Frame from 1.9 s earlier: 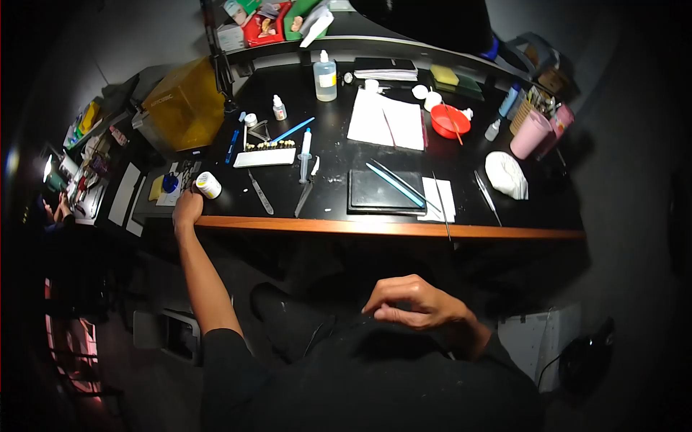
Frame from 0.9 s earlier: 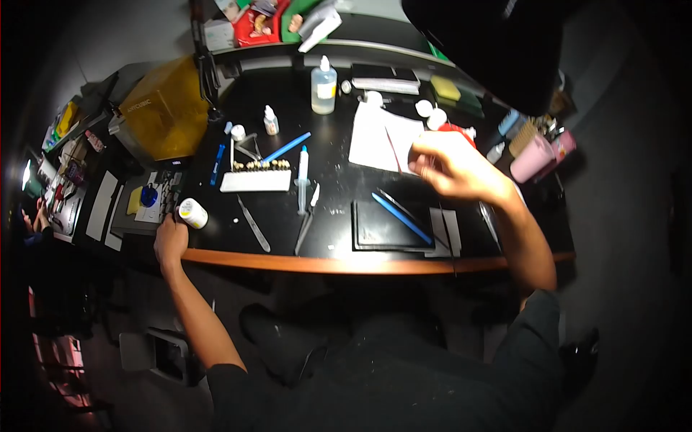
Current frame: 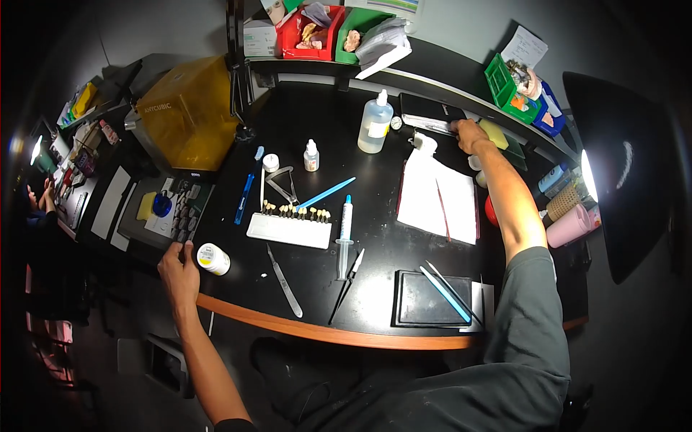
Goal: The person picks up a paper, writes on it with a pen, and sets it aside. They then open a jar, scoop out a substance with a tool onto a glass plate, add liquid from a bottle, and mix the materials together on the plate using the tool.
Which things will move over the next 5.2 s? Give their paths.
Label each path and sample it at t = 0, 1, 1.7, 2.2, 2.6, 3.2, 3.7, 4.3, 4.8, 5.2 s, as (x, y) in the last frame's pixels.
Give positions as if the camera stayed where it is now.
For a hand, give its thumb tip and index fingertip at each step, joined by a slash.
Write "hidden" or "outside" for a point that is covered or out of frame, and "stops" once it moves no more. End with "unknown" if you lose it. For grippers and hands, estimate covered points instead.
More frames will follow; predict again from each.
left hand: (189, 243)/(186, 254) (189, 242)/(186, 247) (189, 243)/(192, 252) (192, 241)/(192, 245) (190, 241)/(190, 248) (187, 241)/(182, 246) (187, 238)/(179, 241) (186, 236)/(179, 239) (189, 239)/(180, 244) (191, 243)/(180, 246)
right hand: (465, 140)/(454, 131) (463, 128)/(457, 124) (497, 303)/(490, 296) (513, 378)/(514, 362) (523, 365)/(524, 349) (503, 355)/(513, 336) (500, 353)/(509, 334) (514, 349)/(519, 334) (513, 342)/(514, 334) (509, 341)/(510, 335)

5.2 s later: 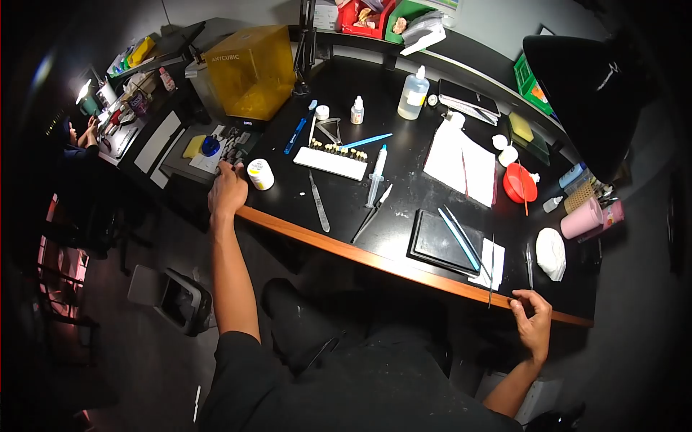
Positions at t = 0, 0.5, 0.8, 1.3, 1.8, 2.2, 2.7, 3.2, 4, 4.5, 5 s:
creased paper slip: (424, 32) (424, 32) (424, 32) (424, 32) (424, 32) (423, 30) (432, 25) (400, 87) (345, 76) (173, 161) (158, 181)
left hand: (241, 164)/(229, 168) (213, 170)/(208, 166) (398, 253)/(399, 213) (426, 263)/(440, 209) (437, 167)/(431, 163) (417, 142)/(403, 147) (416, 140)/(402, 146) (383, 100)/(361, 69) (340, 79)/(350, 81) (187, 156)/(189, 144) (178, 193)/(182, 176)
right hand: (514, 301)/(516, 295) (507, 296)/(508, 289) (506, 266)/(508, 265) (498, 264)/(507, 257) (508, 187)/(509, 181) (441, 29)/(443, 22) (452, 27)/(446, 20) (424, 89)/(416, 65) (357, 69)/(359, 58) (191, 143)/(187, 139) (185, 180)/(180, 148)

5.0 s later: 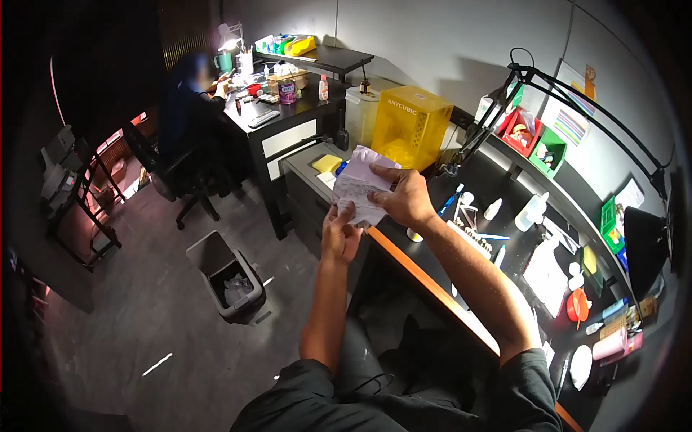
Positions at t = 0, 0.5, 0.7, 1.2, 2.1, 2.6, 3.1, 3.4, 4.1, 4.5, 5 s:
creased paper slip: (362, 186) (336, 192) (333, 187) (301, 172) (259, 125) (261, 121) (265, 81) stops
blue tool and thin black brush: (534, 332) (534, 332) (534, 332) (534, 332) (534, 332) (534, 332) (534, 332) (534, 332) (534, 332) (538, 330) (561, 333)
left hand: (349, 203)/(351, 190) (315, 202)/(322, 193) (323, 208)/(323, 198) (293, 190)/(290, 187) (242, 134)/(246, 131) (237, 131)/(241, 129) (254, 143)/(261, 141) (339, 210)/(342, 224) (512, 344)/(526, 315) (509, 343)/(523, 319) (509, 347)/(537, 325)
right hand: (371, 198)/(375, 168) (350, 188)/(351, 174) (345, 187)/(345, 173) (372, 245)/(370, 227) (382, 259)/(381, 245) (381, 250)/(380, 242) (376, 262)/(379, 250) (412, 312)/(413, 300) (534, 341)/(541, 342) (538, 342)/(541, 344) (557, 349)/(557, 350)

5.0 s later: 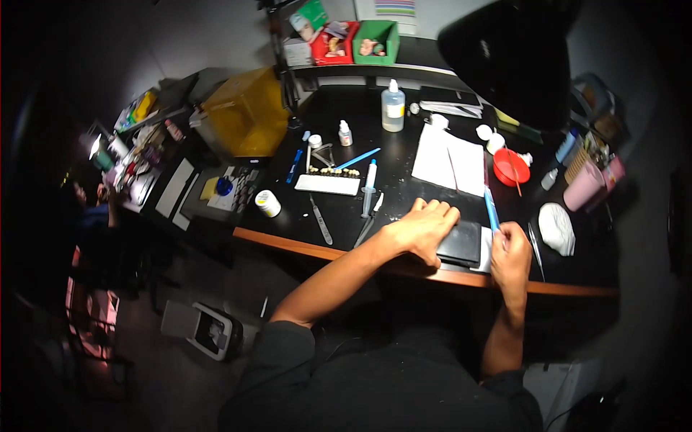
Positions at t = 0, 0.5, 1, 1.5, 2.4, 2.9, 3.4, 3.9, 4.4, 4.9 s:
flat black case: (451, 242) (452, 238) (347, 116) (330, 104) (342, 114) (334, 106) (332, 123) stops
blue tool and thin black brush: (492, 214) (523, 227) (522, 238) (514, 232) (518, 232) (518, 232) (456, 186) (337, 113) stops
left hand: (433, 260)/(453, 221) (433, 265)/(448, 217) (346, 140)/(330, 107) (339, 112)/(323, 110) (351, 126)/(326, 114) (356, 111)/(341, 102) (262, 184)/(265, 183) (264, 202)/(242, 193) (265, 202)/(248, 193) (267, 203)/(251, 194)
right hand: (498, 233)/(500, 233) (524, 246)/(521, 249) (524, 255)/(522, 256) (515, 251)/(520, 237) (519, 250)/(520, 249) (518, 255)/(522, 252) (473, 197)/(475, 200) (351, 112)/(354, 113) (347, 117)/(346, 117) (346, 113)/(341, 114)

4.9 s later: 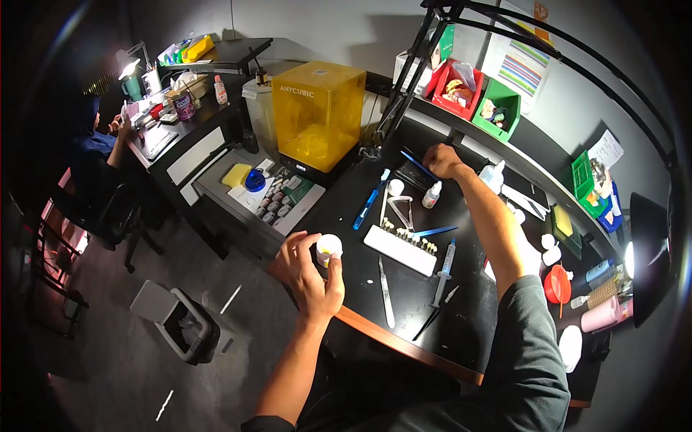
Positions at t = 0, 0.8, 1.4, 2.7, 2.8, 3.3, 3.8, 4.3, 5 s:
small white paper pad: (513, 350) (513, 350) (513, 350) (513, 350) (513, 350) (513, 350) (513, 350) (514, 350) (460, 321)
left hand: (336, 256)/(319, 237) (332, 253)/(319, 235) (328, 250)/(315, 233) (330, 254)/(319, 238) (330, 255)/(319, 239) (334, 255)/(320, 237) (328, 250)/(319, 235) (305, 257)/(293, 245) (370, 321)/(373, 311)
right hand: (432, 165)/(425, 163) (439, 156)/(432, 153) (550, 349)/(553, 351) (451, 169)/(450, 165) (444, 163)/(442, 158) (438, 162)/(434, 160) (460, 179)/(454, 177) (525, 365)/(537, 348) (428, 355)/(465, 321)

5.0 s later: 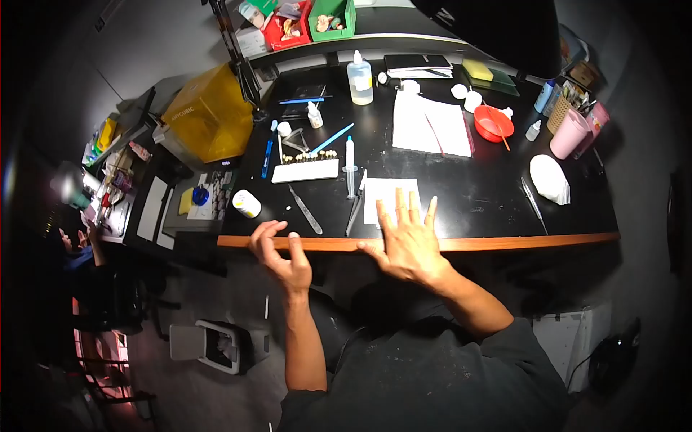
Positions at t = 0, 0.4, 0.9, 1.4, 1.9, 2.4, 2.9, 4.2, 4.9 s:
small white paper pad: (391, 201) (389, 203) (389, 203) (389, 203) (389, 203) (389, 203) (389, 203) (389, 203) (354, 197)
blue pen-shaped tool: (333, 138) (333, 138) (333, 138) (333, 138) (333, 138) (333, 138) (333, 138) (500, 200) (483, 219)
left hand: (291, 236)/(284, 226) (253, 220)/(255, 220) (251, 224)/(257, 228) (253, 225)/(257, 225) (254, 222)/(255, 221) (254, 222)/(256, 223) (257, 223)/(258, 224) (310, 217)/(307, 213) (398, 222)/(368, 189)
right hand: (365, 243)/(389, 197) (361, 161)/(359, 150) (326, 70)/(329, 68) (338, 67)/(337, 61) (315, 89)/(315, 84) (322, 100)/(323, 94) (327, 92)/(321, 94) (490, 196)/(490, 197) (479, 218)/(476, 205)

